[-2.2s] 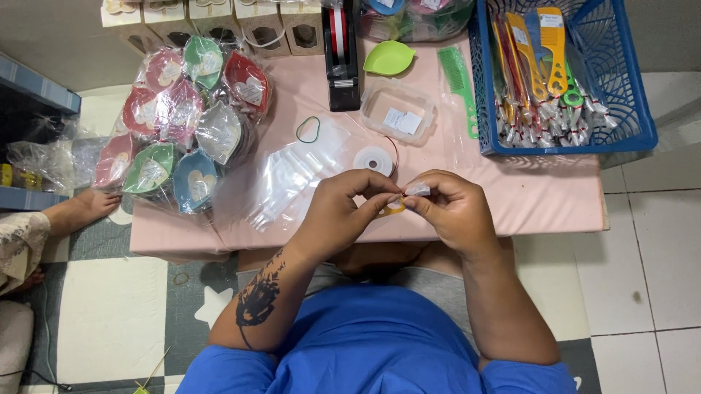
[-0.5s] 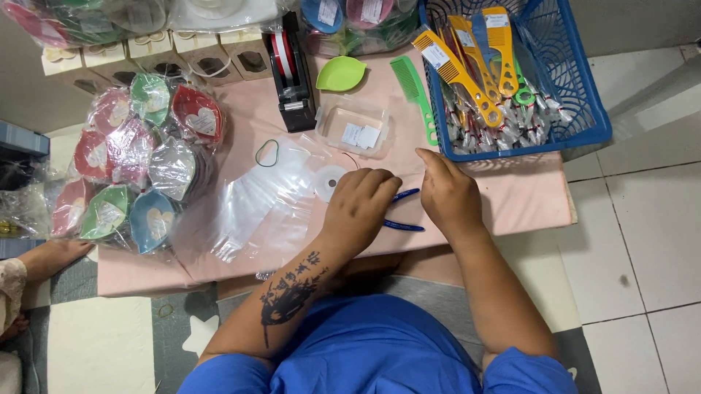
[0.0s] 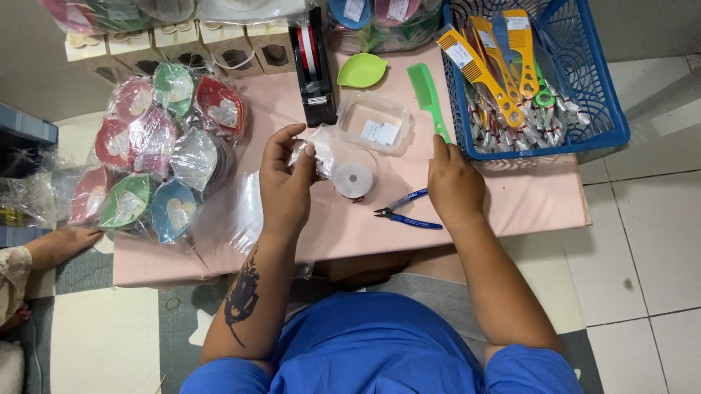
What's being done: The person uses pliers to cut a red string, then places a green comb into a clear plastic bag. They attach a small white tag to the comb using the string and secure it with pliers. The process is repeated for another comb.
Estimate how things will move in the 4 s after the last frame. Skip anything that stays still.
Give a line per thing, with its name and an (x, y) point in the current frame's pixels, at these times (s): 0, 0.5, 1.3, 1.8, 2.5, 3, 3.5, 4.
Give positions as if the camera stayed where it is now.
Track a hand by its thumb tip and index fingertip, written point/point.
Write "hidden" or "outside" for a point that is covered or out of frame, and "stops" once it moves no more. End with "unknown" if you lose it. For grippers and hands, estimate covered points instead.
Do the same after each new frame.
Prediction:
green comb with heart cutouts: (430, 103) (423, 133) (393, 146) (445, 114) (383, 149) (396, 140) (376, 168) (368, 172)
clear plastic sleeve bag: (326, 151) (326, 145) (334, 135) (315, 129) (292, 123) (342, 143) (290, 132) (276, 130)
left hand: (307, 144)/(300, 125) (322, 146)/(300, 126) (305, 137)/(307, 137) (284, 130)/(283, 129) (283, 139)/(285, 136) (367, 184)/(366, 177) (301, 141)/(309, 148) (296, 136)/(304, 141)
right hand: (435, 163)/(440, 138) (433, 174)/(451, 171) (401, 198)/(399, 202) (431, 156)/(430, 144) (376, 186)/(377, 177) (390, 168)/(382, 172) (398, 192)/(387, 193) (393, 195)/(382, 196)

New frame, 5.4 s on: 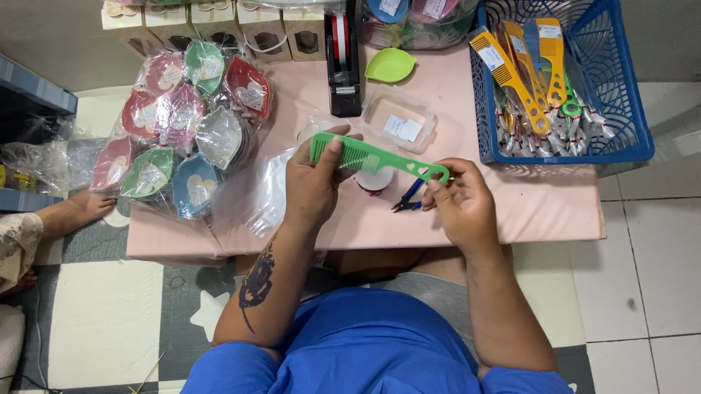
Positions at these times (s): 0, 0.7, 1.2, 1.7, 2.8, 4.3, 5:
green comb with heart cutouts: (378, 159) (348, 163) (365, 160) (330, 139) (324, 145) (354, 158) (390, 132)
clear plastic sleeve bag: (356, 153) (360, 162) (382, 157) (344, 132) (343, 137) (366, 152) (414, 115)
small white paper tag: hidden hidden hidden hidden (452, 118) (429, 148) (422, 123)
left hand: (339, 141)/(343, 126) (365, 156)/(368, 141) (335, 153)/(345, 135) (287, 143)/(298, 127) (274, 148)/(286, 138) (306, 157)/(323, 143) (335, 164)/(332, 149)
right hand: (435, 178)/(438, 164) (424, 181)/(427, 166) (441, 169)/(445, 161) (457, 120)/(452, 110) (456, 115)/(472, 105) (452, 141)/(452, 135) (511, 118)/(530, 89)

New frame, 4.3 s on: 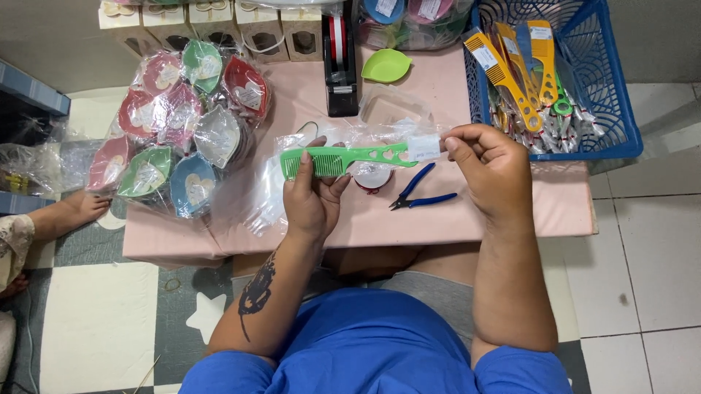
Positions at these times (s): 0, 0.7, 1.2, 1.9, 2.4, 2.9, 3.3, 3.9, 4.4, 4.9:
green comb with heart cutouts: (349, 158) (385, 131) (434, 139) (442, 140) (407, 149) (408, 145) (377, 161) (353, 171) (355, 174) (349, 169)
clear plastic sleeve bag: (361, 151) (408, 115) (458, 125) (466, 120) (425, 140) (421, 129) (368, 141) (334, 164) (337, 172) (331, 164)
small white paper tag: (424, 147) (416, 122) (417, 150) (404, 163) (379, 161) hidden hidden hidden hidden hidden
left hand: (301, 157)/(318, 142) (330, 164)/(327, 148) (351, 165)/(366, 156) (362, 168)/(372, 160) (346, 159)/(351, 155) (393, 196)/(391, 183) (381, 181)/(371, 148) (342, 155)/(349, 145) (317, 161)/(328, 161) (375, 183)/(379, 164)
right hand: (446, 140)/(446, 134) (504, 117)/(522, 89) (479, 132)/(476, 129) (439, 148)/(440, 145) (413, 162)/(412, 187) (409, 157)/(408, 163) (413, 187)/(408, 173) (416, 172)/(408, 164) (423, 173)/(411, 161) (415, 179)/(405, 167)

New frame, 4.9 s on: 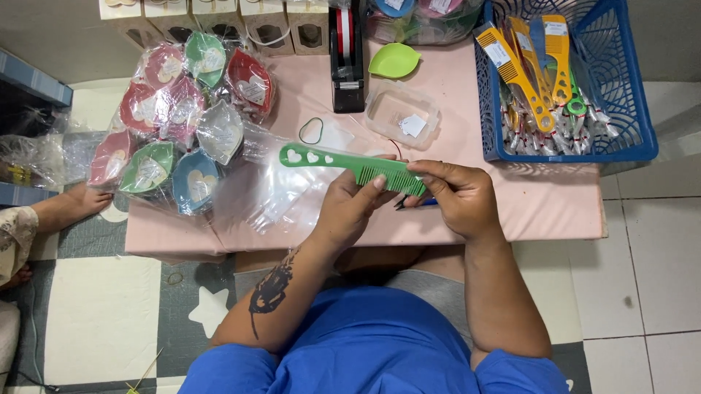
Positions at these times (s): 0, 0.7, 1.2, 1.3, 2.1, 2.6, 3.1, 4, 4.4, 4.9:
green comb with heart cutouts: (353, 166) (350, 162) (346, 167) (349, 168) (354, 165) (338, 171) (327, 167) (337, 168) (331, 169) (284, 163)
clear plastic sleeve bag: (334, 161) (332, 157) (330, 166) (332, 167) (337, 163) (322, 171) (311, 168) (319, 169) (314, 171) (266, 170)
left hand: (379, 181)/(382, 162) (359, 166)/(374, 158) (362, 166)/(370, 167) (368, 167)/(377, 167) (301, 153)/(328, 145) (368, 173)/(368, 171) (350, 162)/(354, 169) (369, 169)/(368, 180) (358, 166)/(358, 175) (307, 155)/(312, 161)
right hand: (419, 178)/(410, 166) (425, 175)/(411, 177) (446, 177)/(427, 151) (428, 180)/(419, 148) (418, 171)/(416, 163) (403, 172)/(402, 163) (398, 160)/(392, 155) (387, 163)/(385, 155) (384, 169)/(382, 155) (375, 87)/(371, 77)

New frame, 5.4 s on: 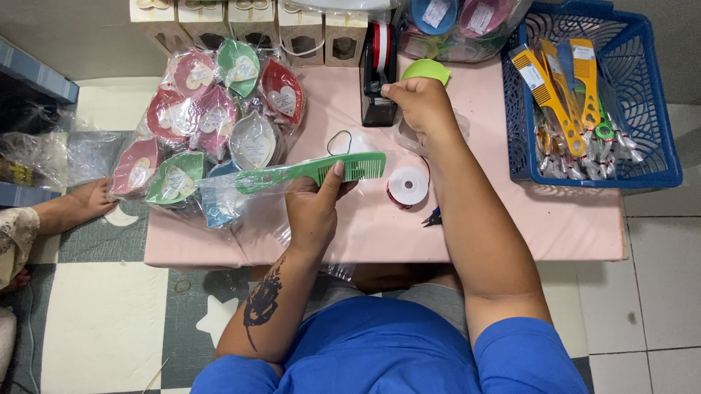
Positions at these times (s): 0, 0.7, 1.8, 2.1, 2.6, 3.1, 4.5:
green comb with heart cutouts: (313, 172) (308, 169) (329, 168) (345, 175) (347, 177) (342, 172) (370, 172)
clear plastic sleeve bag: (294, 177) (291, 175) (310, 175) (326, 181) (328, 184) (320, 178) (351, 172)
small piece of clear tape: (378, 90) (386, 104) (418, 159) (398, 178) (394, 175) hidden hidden
left hand: (337, 165)/(340, 166) (333, 163)/(335, 164) (359, 164)/(360, 167) (376, 173)/(373, 176) (379, 173)/(377, 178) (373, 165)/(373, 179) (398, 188)/(388, 150)
right hand: (387, 90)/(386, 92) (388, 110)/(389, 115) (424, 157)/(423, 149) (403, 178)/(411, 164) (400, 180)/(397, 172) (401, 190)/(391, 172) (426, 178)/(421, 179)

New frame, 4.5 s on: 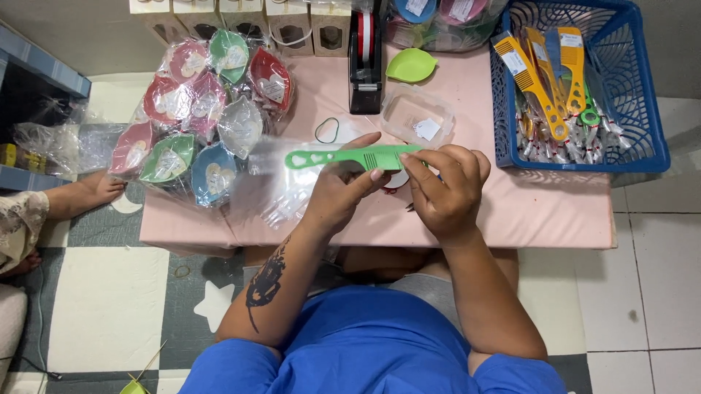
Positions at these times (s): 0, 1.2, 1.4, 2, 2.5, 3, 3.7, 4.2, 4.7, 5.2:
green comb with heart cutouts: (354, 158) (402, 179) (403, 185) (391, 198) (364, 192) (383, 152) (380, 138) stops
clear plastic sleeve bag: (335, 158) (410, 163) (415, 170) (404, 191) (382, 188) (399, 153) (393, 141) stops
small white paper tag: hidden (395, 207) (390, 216) (370, 221) hidden hidden (361, 135) stops
blue-handled cutting pliers: (418, 204) (418, 204) (418, 204) (418, 204) (418, 204) (418, 204) (418, 204) (443, 190) stops
white spool of red string: (394, 177) (394, 177) (394, 177) (394, 177) (394, 177) (394, 177) hidden hidden (392, 163) (392, 163)
left hand: (378, 171)/(371, 135) (394, 199)/(397, 184) (391, 203)/(397, 195) (375, 211)/(381, 209) (374, 201)/(371, 184) (376, 177)/(380, 165) (406, 168)/(405, 172) (404, 171)/(402, 173) (405, 190)/(420, 175) (415, 186)/(417, 183)
right hand: (405, 160)/(399, 160) (420, 161)/(425, 157) (430, 161)/(435, 137) (443, 165)/(441, 162) (417, 177)/(416, 172) (446, 151)/(451, 144) (458, 149)/(481, 113) (426, 207)/(429, 175) (422, 205)/(428, 177) (433, 209)/(443, 176)

